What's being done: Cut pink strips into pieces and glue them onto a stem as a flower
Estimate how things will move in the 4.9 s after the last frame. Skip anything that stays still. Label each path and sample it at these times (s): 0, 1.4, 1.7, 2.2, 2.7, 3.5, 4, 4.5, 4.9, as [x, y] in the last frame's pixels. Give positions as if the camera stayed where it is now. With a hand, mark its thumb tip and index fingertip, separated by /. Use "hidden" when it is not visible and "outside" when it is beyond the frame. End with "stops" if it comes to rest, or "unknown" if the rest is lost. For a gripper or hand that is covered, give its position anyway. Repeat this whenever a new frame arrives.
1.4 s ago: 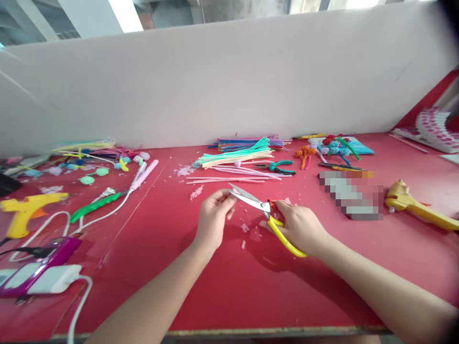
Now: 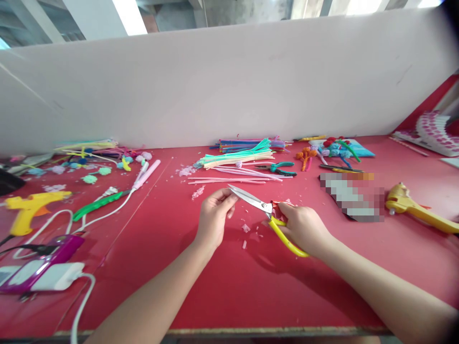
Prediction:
yellow-handled scissors: [269, 210] [269, 213] [269, 208] [267, 210] [268, 211] [270, 208] [283, 202] [277, 208] [267, 212]
small pink strip piece: [235, 193] [263, 220] [240, 194] [235, 192] [235, 193] [238, 193] [265, 217] [262, 218] [232, 193]
left hand: [237, 196]/[237, 198] [263, 221]/[263, 224] [242, 199]/[241, 200] [237, 197]/[237, 198] [237, 196]/[238, 196] [239, 196]/[240, 196] [265, 218]/[265, 228] [262, 217]/[261, 222] [234, 197]/[233, 199]
right hand: [270, 222]/[285, 221] [267, 224]/[278, 226] [267, 221]/[278, 218] [268, 223]/[278, 221] [268, 223]/[279, 223] [268, 219]/[282, 221] [270, 216]/[271, 220] [268, 220]/[277, 224] [264, 224]/[277, 223]

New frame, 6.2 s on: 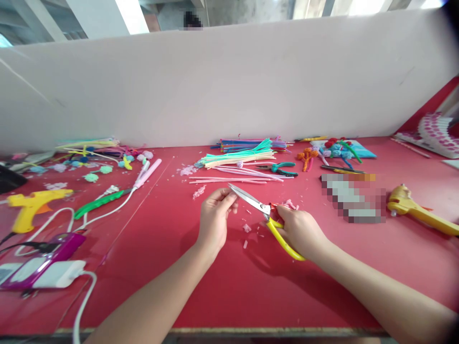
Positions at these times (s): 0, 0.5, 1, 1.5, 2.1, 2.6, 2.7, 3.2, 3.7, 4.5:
yellow-handled scissors: [268, 211] [272, 206] [285, 204] [273, 208] [267, 213] [266, 212] [266, 212] [267, 212] [280, 202] [287, 195]
small pink strip piece: [235, 193] [240, 192] [268, 220] [250, 201] [235, 194] [235, 194] [235, 193] [236, 193] [267, 219] hidden
left hand: [235, 196]/[236, 194] [240, 197]/[242, 196] [269, 222]/[268, 230] [252, 205]/[250, 207] [236, 198]/[235, 198] [237, 198]/[236, 197] [237, 197]/[236, 197] [238, 197]/[237, 197] [268, 221]/[265, 227] [242, 212]/[247, 211]
right hand: [270, 223]/[280, 223] [270, 217]/[281, 219] [274, 219]/[277, 225] [270, 221]/[284, 221] [266, 224]/[278, 223] [267, 224]/[279, 224] [267, 225]/[279, 225] [270, 222]/[282, 225] [271, 219]/[274, 224] [286, 202]/[297, 210]

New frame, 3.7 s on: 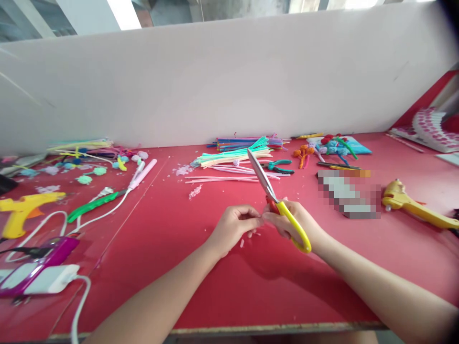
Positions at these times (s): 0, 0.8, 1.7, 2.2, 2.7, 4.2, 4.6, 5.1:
yellow-handled scissors: [276, 201] [283, 193] [275, 198] [265, 217] [266, 212] stops
small pink strip piece: [242, 244] [242, 244] [252, 246] [258, 219] [262, 221] [229, 193] stops
left hand: [264, 220]/[261, 225] [238, 211]/[243, 210] [253, 247]/[252, 249] [258, 223]/[262, 223] [261, 227]/[264, 227] [233, 198]/[234, 197] stops
right hand: [267, 217]/[270, 222] [282, 200]/[294, 208] [279, 208]/[286, 211] [264, 228]/[275, 230] [266, 224]/[272, 226] [266, 222]/[279, 218] stops

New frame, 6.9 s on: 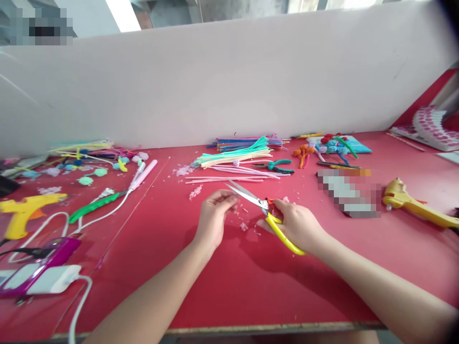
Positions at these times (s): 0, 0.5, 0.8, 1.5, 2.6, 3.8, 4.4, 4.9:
yellow-handled scissors: [265, 207] [265, 209] [266, 209] [266, 209] [269, 206] [265, 210] [266, 209] [278, 202]
small pink strip piece: [235, 195] [230, 193] [230, 193] [232, 191] [246, 200] [231, 193] [232, 193] [255, 206]
left hand: [237, 199]/[236, 197] [234, 196]/[233, 196] [233, 197]/[233, 196] [234, 196]/[235, 194] [248, 205]/[247, 207] [233, 197]/[233, 195] [234, 196]/[233, 196] [256, 210]/[258, 214]
right hand: [264, 221]/[277, 219] [267, 220]/[277, 219] [268, 220]/[277, 219] [269, 218]/[280, 221] [267, 219]/[280, 219] [267, 221]/[276, 219] [267, 220]/[280, 220] [268, 211]/[271, 216]

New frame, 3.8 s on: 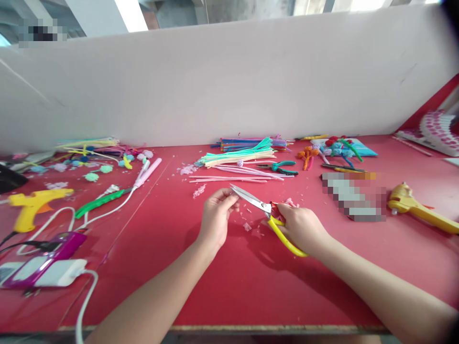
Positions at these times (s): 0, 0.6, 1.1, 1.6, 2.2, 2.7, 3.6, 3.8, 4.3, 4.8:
yellow-handled scissors: [269, 210] [270, 209] [282, 203] [280, 208] [269, 210] [267, 211] [268, 211] [270, 210] [277, 203] [277, 213]
small pink strip piece: [235, 192] [236, 192] [260, 206] [266, 221] [238, 194] [234, 193] [234, 192] [234, 192] [251, 201] [267, 222]
left hand: [237, 196]/[237, 195] [238, 196]/[237, 196] [260, 211]/[263, 214] [269, 224]/[267, 230] [240, 199]/[240, 200] [237, 198]/[236, 200] [237, 196]/[238, 198] [237, 197]/[237, 198] [252, 206]/[252, 210] [267, 228]/[269, 234]
right hand: [270, 222]/[280, 220] [271, 221]/[284, 222] [272, 212]/[274, 217] [271, 220]/[275, 223] [268, 221]/[280, 219] [269, 222]/[281, 220] [271, 222]/[279, 220] [271, 220]/[283, 221] [275, 212]/[282, 214] [272, 222]/[275, 226]

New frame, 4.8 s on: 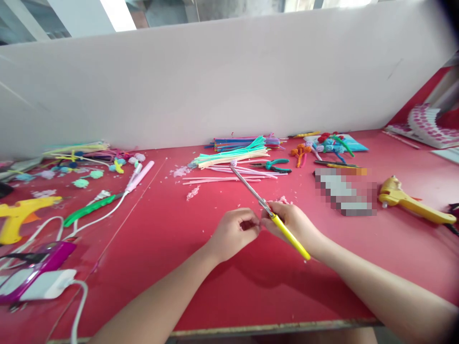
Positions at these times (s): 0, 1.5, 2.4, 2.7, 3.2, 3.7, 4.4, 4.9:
yellow-handled scissors: [270, 212] [270, 200] [271, 206] [274, 201] [272, 206] [272, 208] [269, 213] [267, 216]
small pink strip piece: hidden [241, 226] [259, 221] [259, 218] [261, 221] [248, 211] [236, 196] [233, 196]
left hand: [260, 228]/[262, 234] [244, 224]/[245, 229] [259, 223]/[258, 220] [256, 217]/[255, 217] [261, 224]/[259, 231] [249, 215]/[250, 218] [238, 199]/[238, 202] [235, 199]/[235, 204]
right hand: [265, 222]/[268, 226] [277, 209]/[281, 210] [264, 221]/[267, 227] [267, 218]/[273, 225] [268, 222]/[271, 224] [268, 221]/[274, 225] [262, 230]/[274, 229] [262, 234]/[279, 234]

